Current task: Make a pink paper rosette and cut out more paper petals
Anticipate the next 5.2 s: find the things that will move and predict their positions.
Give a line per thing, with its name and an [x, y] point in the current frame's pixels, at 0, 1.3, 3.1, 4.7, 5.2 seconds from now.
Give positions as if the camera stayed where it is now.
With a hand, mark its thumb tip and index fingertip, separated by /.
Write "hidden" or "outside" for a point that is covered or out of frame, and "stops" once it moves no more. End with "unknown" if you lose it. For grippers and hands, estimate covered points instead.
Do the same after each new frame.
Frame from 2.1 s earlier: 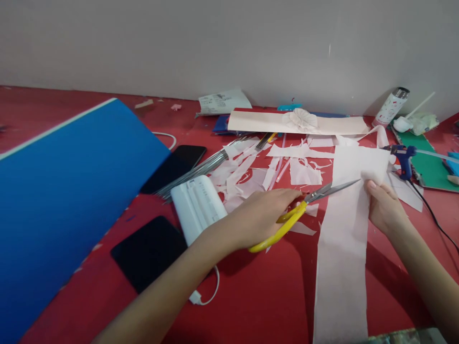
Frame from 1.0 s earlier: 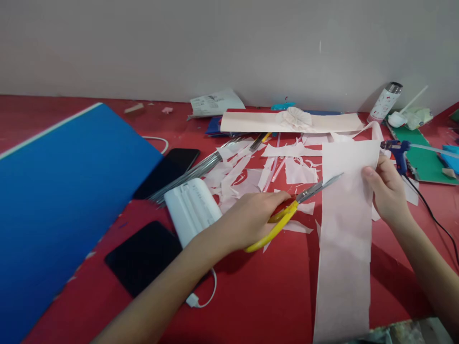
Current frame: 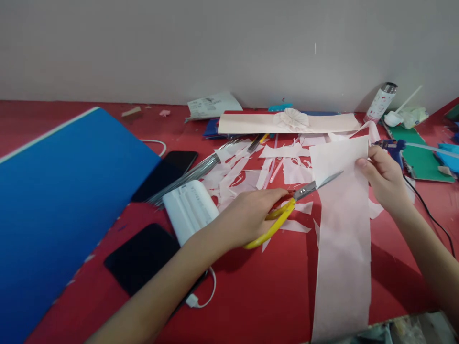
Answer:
yellow-handled scissors: [293, 199] [286, 194] [277, 192] [241, 191] [245, 208]
long pink paper strip: [344, 239] [344, 241] [340, 243] [348, 177] [328, 190]
left hand: [289, 208]/[289, 200] [273, 203]/[279, 194] [261, 196]/[271, 185] [230, 211]/[244, 200] [234, 226]/[236, 229]
right hand: [359, 159]/[357, 167] [345, 158]/[350, 165] [325, 160]/[327, 166] [353, 166]/[349, 167] [304, 168]/[300, 171]

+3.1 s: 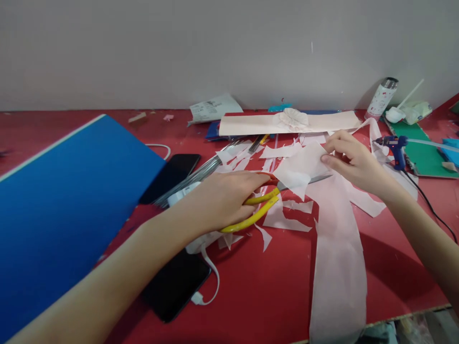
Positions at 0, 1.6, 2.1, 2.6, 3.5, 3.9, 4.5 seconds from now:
yellow-handled scissors: [276, 191] [241, 191] [245, 207] [237, 210] [244, 203] [242, 204] [237, 204]
long pink paper strip: [339, 241] [347, 175] [327, 188] [299, 192] [300, 188] stops
left hand: [260, 196]/[271, 184] [230, 210]/[244, 200] [234, 225]/[237, 228] [225, 222]/[232, 217] [233, 214]/[230, 208] [232, 218]/[227, 210] [227, 215]/[230, 209]
right hand: [322, 158]/[324, 164] [353, 164]/[348, 164] [302, 166]/[299, 170] [260, 176]/[270, 178] [259, 167]/[267, 171] stops

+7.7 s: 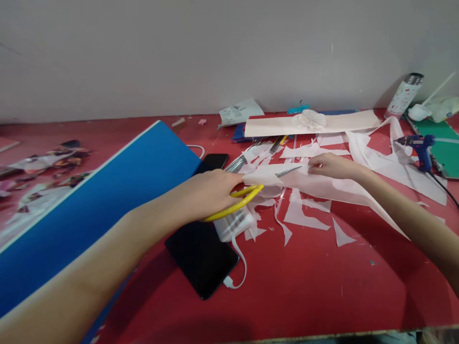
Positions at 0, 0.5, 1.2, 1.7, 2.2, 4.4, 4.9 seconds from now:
yellow-handled scissors: [257, 188] [255, 189] [252, 191] [253, 191] [253, 192] [252, 198] [255, 198]
right hand: [311, 171]/[317, 175] [310, 170]/[319, 171] [311, 170]/[316, 176] [308, 171]/[312, 176] stops

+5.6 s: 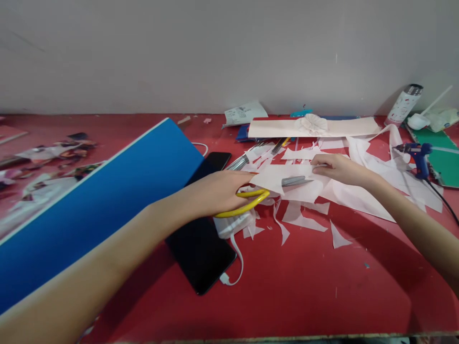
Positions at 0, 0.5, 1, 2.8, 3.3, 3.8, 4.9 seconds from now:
yellow-handled scissors: [265, 193] [271, 189] hidden [277, 185] [275, 184] [274, 183] [282, 181]
right hand: [313, 171]/[317, 174] [315, 167]/[316, 169] [314, 166]/[315, 168] [309, 168]/[309, 170] [322, 168]/[320, 166] [325, 170]/[329, 175] [330, 162]/[337, 167]

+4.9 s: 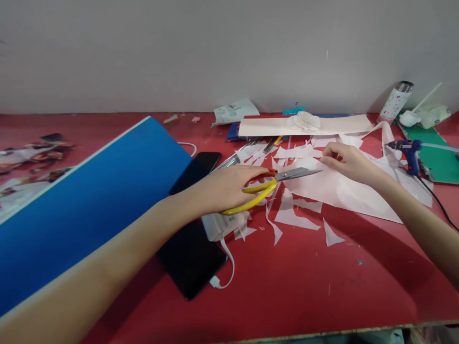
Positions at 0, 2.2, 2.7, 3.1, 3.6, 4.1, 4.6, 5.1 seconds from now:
left hand: [268, 188]/[272, 174] [261, 186]/[262, 179] [262, 190]/[263, 179] [265, 191]/[268, 179] [267, 190]/[270, 179] [261, 191]/[266, 183] unknown
right hand: [322, 160]/[330, 166] [324, 176]/[332, 180] [327, 173]/[331, 179] [331, 170]/[338, 177] [332, 169]/[338, 176] [333, 167]/[338, 175] [334, 167]/[337, 176] [337, 168]/[341, 177]

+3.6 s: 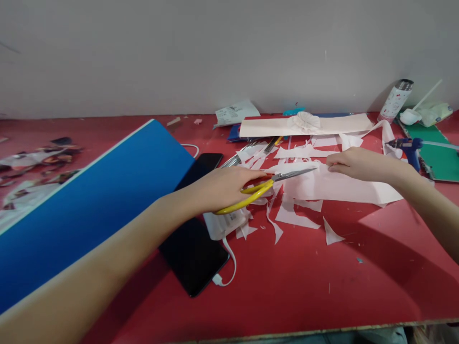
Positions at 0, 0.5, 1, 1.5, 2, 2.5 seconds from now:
yellow-handled scissors: [270, 181] [270, 182] [274, 182] [278, 182] stops

